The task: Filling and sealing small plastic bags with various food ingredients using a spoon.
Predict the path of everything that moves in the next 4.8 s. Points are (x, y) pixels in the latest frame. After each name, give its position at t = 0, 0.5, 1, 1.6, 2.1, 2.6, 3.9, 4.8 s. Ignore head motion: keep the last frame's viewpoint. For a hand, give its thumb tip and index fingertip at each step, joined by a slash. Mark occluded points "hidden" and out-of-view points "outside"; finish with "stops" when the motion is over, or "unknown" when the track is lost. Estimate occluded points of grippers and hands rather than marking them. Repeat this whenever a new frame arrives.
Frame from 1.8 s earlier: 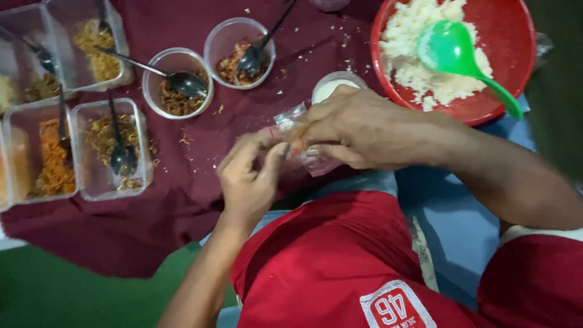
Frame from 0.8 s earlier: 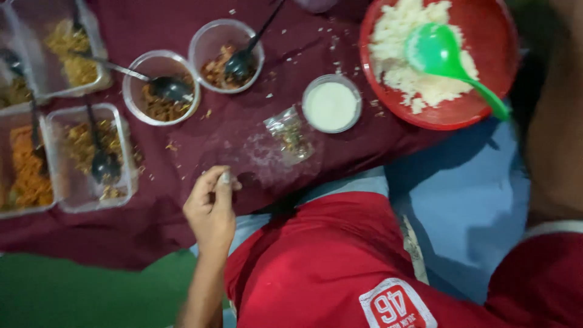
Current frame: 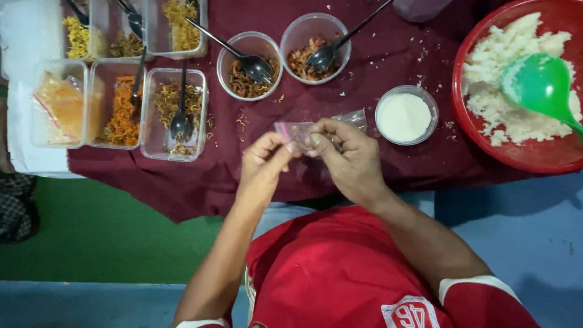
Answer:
small clear zip bag with pink seal: (299, 138) (296, 156) (296, 151) (299, 152) (299, 156) (301, 156) (301, 157) (306, 154)
left hand: (293, 145)/(294, 143) (286, 143)/(286, 142) (291, 148)/(296, 146) (290, 145)/(293, 140) (288, 146)/(296, 146) (286, 147)/(293, 148) (295, 153)/(296, 152) (296, 157)/(296, 160)
right hand: (316, 136)/(312, 131) (296, 155)/(296, 137) (304, 150)/(298, 145) (298, 154)/(297, 143) (297, 158)/(300, 155) (294, 160)/(300, 150) (303, 156)/(307, 157) (322, 150)/(317, 152)

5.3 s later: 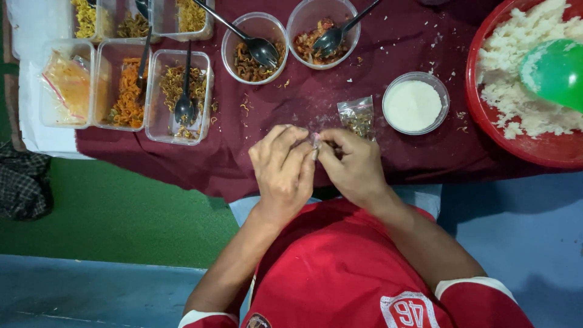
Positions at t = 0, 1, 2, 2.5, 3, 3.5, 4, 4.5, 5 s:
small clear zip bag with pink seal: (314, 144) (317, 150) (304, 153) (310, 156) (309, 134) (299, 129) (296, 131) (290, 136) (284, 127)
left hand: (313, 148)/(312, 148) (308, 144)/(309, 147) (289, 143)/(292, 146) (320, 160)/(311, 120) (320, 129)/(304, 131) (318, 128)/(302, 130) (319, 135)/(301, 115) (314, 135)/(303, 138) (311, 134)/(290, 112)
right hand: (321, 142)/(319, 135) (318, 144)/(318, 145) (322, 159)/(318, 147) (314, 153)/(308, 143) (315, 125)/(302, 116) (305, 137)/(294, 127) (301, 147)/(299, 144) (293, 143)/(303, 142) (289, 141)/(285, 139)

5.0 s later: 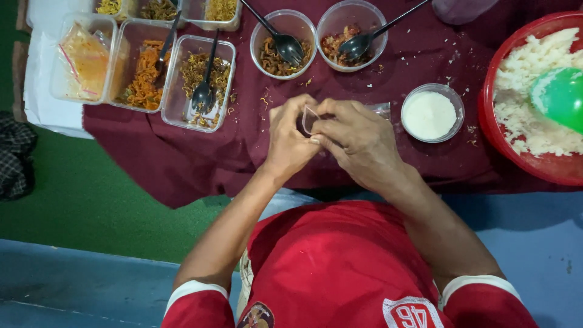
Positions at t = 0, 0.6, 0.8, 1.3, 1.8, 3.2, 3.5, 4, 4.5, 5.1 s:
small clear zip bag with pink seal: (309, 121) (298, 122) (300, 123) (292, 118) stops
black plastic spork: (271, 30) (271, 30) (271, 30) (271, 30) (253, 8) (282, 30) outside (297, 7) (296, 20) (307, 25)
left hand: (334, 130)/(315, 107) (320, 131)/(311, 111) (326, 132)/(308, 117) (320, 123)/(300, 120) (318, 121)/(299, 119) stops
right hand: (313, 135)/(310, 132) (298, 133)/(297, 126) (304, 115)/(305, 101) (276, 13)/(284, 8) (240, 11)/(252, 13) (272, 26)/(285, 32) outside outside outside/(293, 6) outside/(308, 2)

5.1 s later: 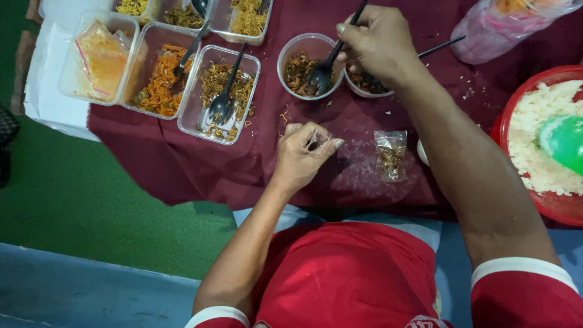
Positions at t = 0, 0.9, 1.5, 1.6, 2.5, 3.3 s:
black plastic spork: (335, 52) (353, 75) (335, 120) (332, 123) (331, 34) (329, 49)
right hand: (337, 25)/(340, 31) (362, 48)/(360, 51) (334, 118)/(336, 112) (332, 120)/(334, 114) (332, 24)/(334, 28) (332, 28)/(332, 34)

